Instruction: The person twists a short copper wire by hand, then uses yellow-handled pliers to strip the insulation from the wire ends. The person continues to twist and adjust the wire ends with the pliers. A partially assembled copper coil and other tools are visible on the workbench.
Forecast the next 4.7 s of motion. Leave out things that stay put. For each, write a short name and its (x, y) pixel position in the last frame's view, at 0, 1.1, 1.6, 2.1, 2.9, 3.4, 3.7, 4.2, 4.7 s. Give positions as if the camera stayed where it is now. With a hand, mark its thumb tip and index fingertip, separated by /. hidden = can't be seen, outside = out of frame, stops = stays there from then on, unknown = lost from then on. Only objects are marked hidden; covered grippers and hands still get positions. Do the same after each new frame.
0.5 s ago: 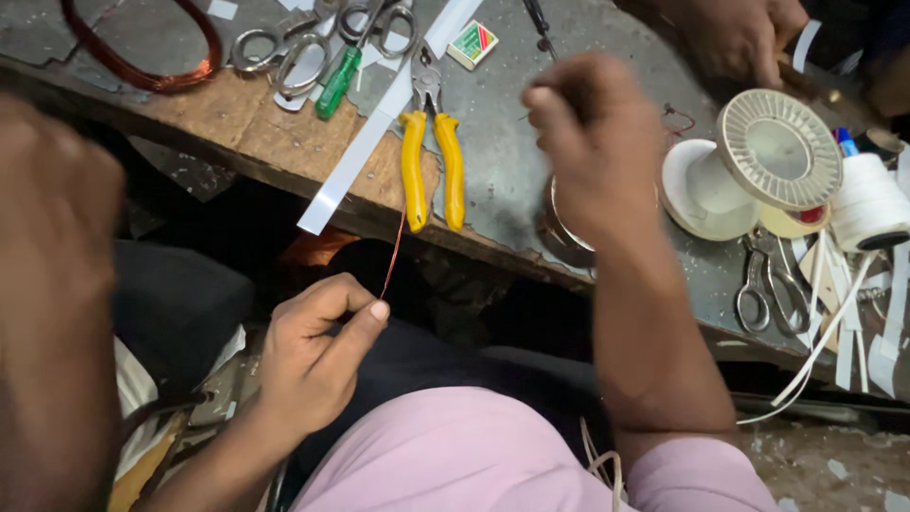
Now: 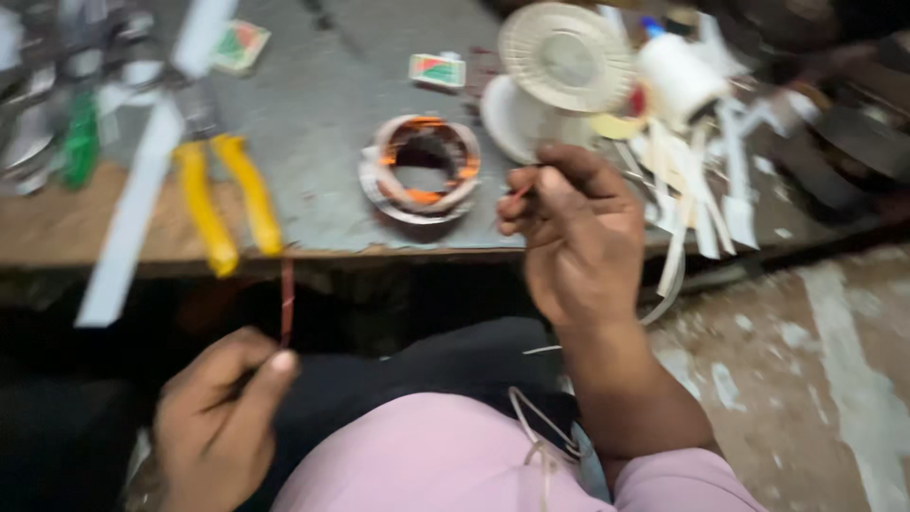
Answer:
short twisted copper wire: (287, 306) hidden (231, 267) (244, 275) (253, 274) (264, 279) (264, 279) (267, 280) (274, 281)
left hand: (284, 355)/(281, 373) (240, 312)/(232, 329) (222, 335)/(213, 357) (233, 352)/(232, 375) (246, 345)/(249, 370) (258, 348)/(261, 373) (258, 353)/(261, 379) (260, 353)/(263, 377) (269, 352)/(269, 375)
right hand: (552, 178)/(547, 151) (761, 270)/(755, 270) (610, 267)/(615, 266) (597, 273)/(605, 272) (561, 250)/(572, 242) (571, 246)/(572, 247) (570, 241)/(573, 245) (574, 247)/(586, 242) (572, 246)/(588, 237)

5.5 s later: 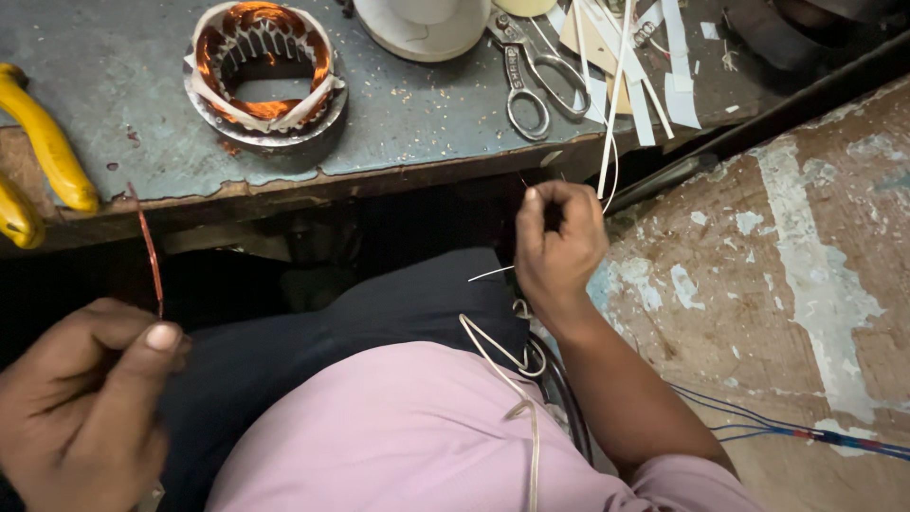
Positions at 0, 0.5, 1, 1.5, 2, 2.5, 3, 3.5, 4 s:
short twisted copper wire: (151, 252) (160, 250) (160, 251) (160, 250) (158, 244) (159, 245) (159, 247) (172, 249) (329, 239)
thin copper wire strand: (526, 185) (542, 182) (537, 179) (510, 161) hidden hidden hidden hidden hidden
left hand: (163, 330)/(169, 353) (173, 326)/(177, 349) (169, 331)/(175, 349) (167, 327)/(174, 349) (167, 326)/(173, 347) (171, 325)/(174, 343) (170, 327)/(175, 346) (179, 327)/(184, 344) (312, 294)/(302, 309)
right hand: (534, 191)/(542, 194) (561, 194)/(557, 200) (546, 195)/(555, 210) (510, 172)/(517, 179) (514, 167)/(514, 168) (518, 159)/(517, 166) (522, 165)/(518, 168) (521, 157)/(519, 168) (437, 234)/(426, 228)

